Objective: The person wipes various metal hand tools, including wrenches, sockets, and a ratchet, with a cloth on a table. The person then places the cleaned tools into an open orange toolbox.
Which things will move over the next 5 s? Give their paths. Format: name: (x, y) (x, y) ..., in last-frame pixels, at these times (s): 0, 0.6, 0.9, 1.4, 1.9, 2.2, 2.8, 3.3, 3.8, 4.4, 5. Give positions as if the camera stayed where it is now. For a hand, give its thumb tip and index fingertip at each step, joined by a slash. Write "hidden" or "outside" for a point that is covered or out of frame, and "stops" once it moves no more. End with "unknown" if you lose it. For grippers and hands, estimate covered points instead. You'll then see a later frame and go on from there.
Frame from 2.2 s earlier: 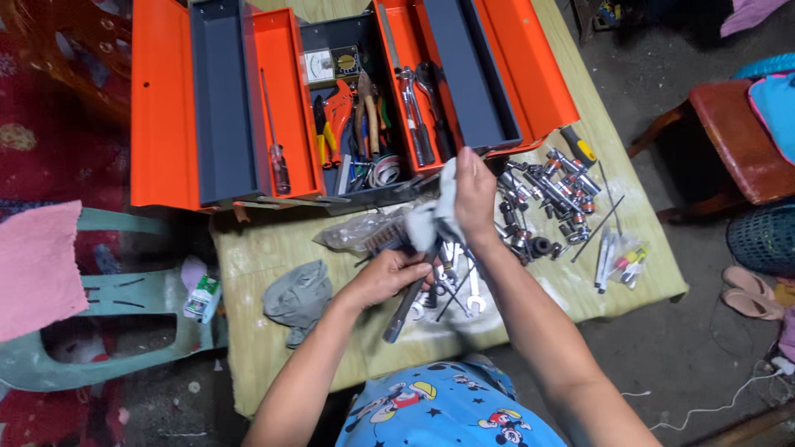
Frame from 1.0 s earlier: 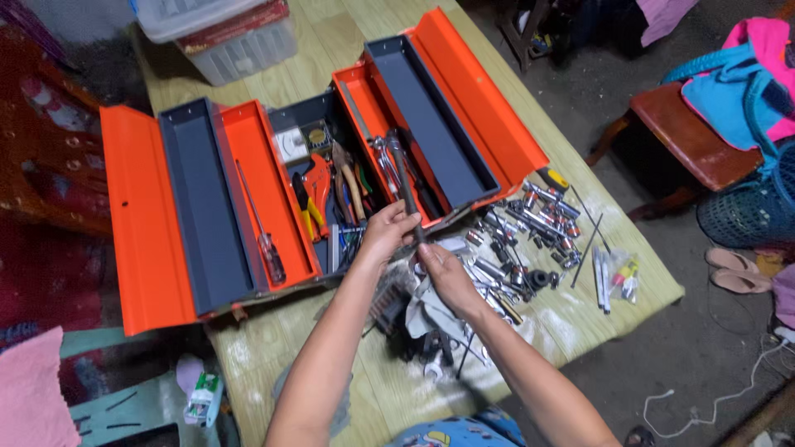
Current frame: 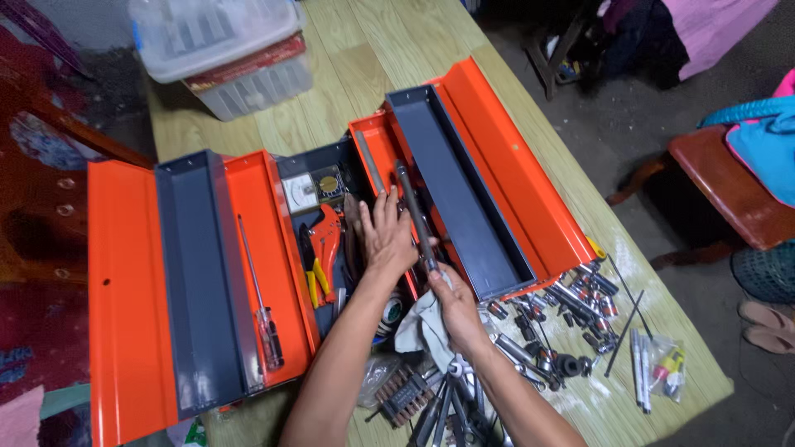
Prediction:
long dark socket extension bar: (414, 214) (425, 218) (418, 212) (418, 216) (418, 222) (427, 217) (425, 212) (418, 227) (423, 228) (426, 233) (408, 215)
chrome ratchet handle: hidden hidden hidden (415, 243) (403, 244) (397, 234) (395, 171) (394, 162) (394, 162) (394, 162) hidden
grey metal file: (370, 163) (370, 163) (370, 163) (370, 163) (370, 163) (370, 163) (373, 168) (375, 173) (367, 158) (376, 156) (389, 151)
left hand: (421, 237)/(403, 212) (422, 254)/(404, 221) (413, 261)/(403, 251) (403, 235)/(397, 202) (385, 220)/(376, 205) (386, 192)/(373, 180) (387, 136)/(378, 124) (374, 169)/(371, 159) (380, 207)/(376, 200) (384, 196)/(399, 189) (364, 179)/(367, 166)
right hand: (432, 272)/(422, 266) (439, 268)/(431, 262) (438, 265)/(429, 257) (439, 268)/(430, 259) (442, 269)/(433, 261) (449, 277)/(440, 265) (442, 282)/(440, 268) (436, 281)/(431, 271) (445, 289)/(439, 275) (446, 291)/(439, 280) (428, 266)/(422, 255)

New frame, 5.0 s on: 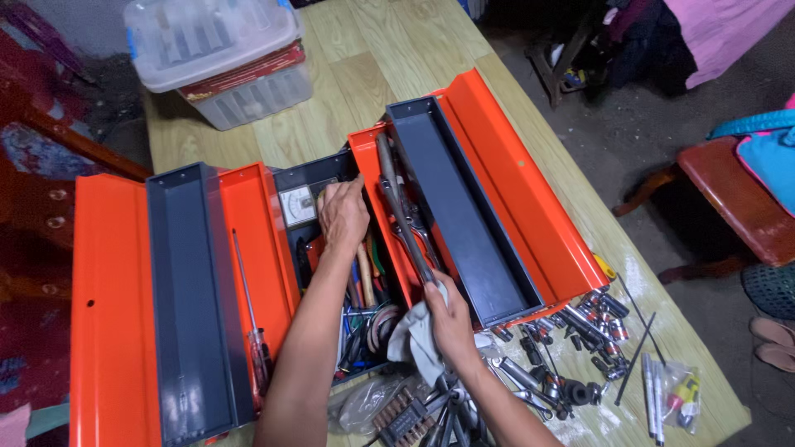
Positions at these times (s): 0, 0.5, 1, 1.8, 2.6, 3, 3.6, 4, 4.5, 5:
light grey wiping cloth: (416, 338) (407, 319) (381, 271) (389, 274) (390, 411) (365, 374) (386, 355) (368, 333) hidden hidden
long dark socket extension bar: (407, 232) (392, 236) hidden hidden hidden hidden hidden hidden hidden hidden
chrome ratchet handle: hidden hidden (392, 177) (399, 187) (399, 197) (399, 197) (399, 197) (396, 186) (412, 248) (425, 252)
grey metal file: (386, 161) (386, 161) (371, 169) (376, 174) stops
left hand: (361, 193)/(365, 179) (389, 210)/(391, 185) (384, 201)/(394, 186) (389, 220)/(391, 202) (382, 399)/(375, 389) (364, 342)/(363, 335) (396, 315)/(391, 305) (373, 298)/(370, 289) (414, 316)/(409, 300) (422, 311)/(423, 298)
right hand: (429, 286)/(423, 274) (399, 264)/(404, 240) (404, 231)/(408, 209) (402, 226)/(398, 207) (442, 353)/(442, 346) (443, 297)/(446, 289) (418, 236)/(425, 233) (393, 206)/(406, 204) (426, 277)/(425, 276) (439, 296)/(441, 287)

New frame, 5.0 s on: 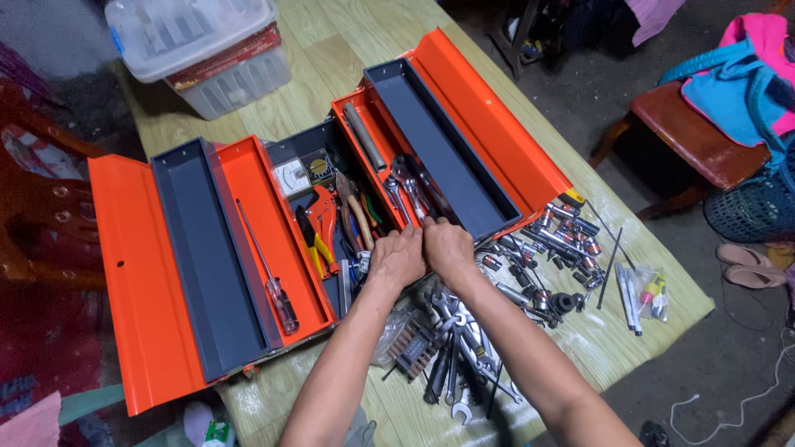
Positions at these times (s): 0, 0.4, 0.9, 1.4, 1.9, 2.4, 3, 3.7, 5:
light grey wiping cloth: hidden hidden (426, 316) (528, 302) (621, 299) (644, 292) (613, 303) (493, 362) (410, 330)
chrome socket wrench: hidden hidden hidden hidden hidden (453, 325) (452, 325) (449, 325) (375, 337)
left hand: (415, 248)/(414, 238) (411, 250)/(411, 233) (410, 307)/(402, 287) (512, 302)/(510, 289) (568, 324)/(559, 319) (477, 341)/(469, 334) (466, 338)/(454, 336) (447, 321)/(454, 323) (373, 353)/(342, 323)
right hand: (429, 233)/(430, 227) (424, 245)/(423, 235) (437, 289)/(426, 294) (548, 296)/(544, 288) (640, 266)/(619, 271) (655, 256)/(612, 259) (634, 270)/(597, 280) (497, 357)/(488, 350) (415, 322)/(404, 308)

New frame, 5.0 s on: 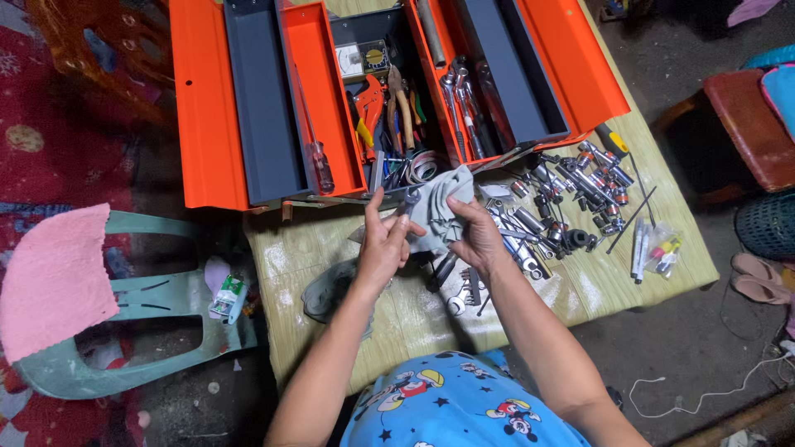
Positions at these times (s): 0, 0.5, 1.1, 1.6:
light grey wiping cloth: (441, 205) (446, 183) (461, 218) (471, 202)
chrome socket wrench: (407, 205) (422, 209) (407, 187) (448, 192)
left hand: (402, 219)/(380, 190) (427, 209)/(426, 193) (387, 178)/(376, 164) (426, 219)/(430, 209)
right hand: (448, 197)/(440, 187) (452, 175)/(444, 170) (451, 196)/(444, 190) (488, 169)/(474, 169)

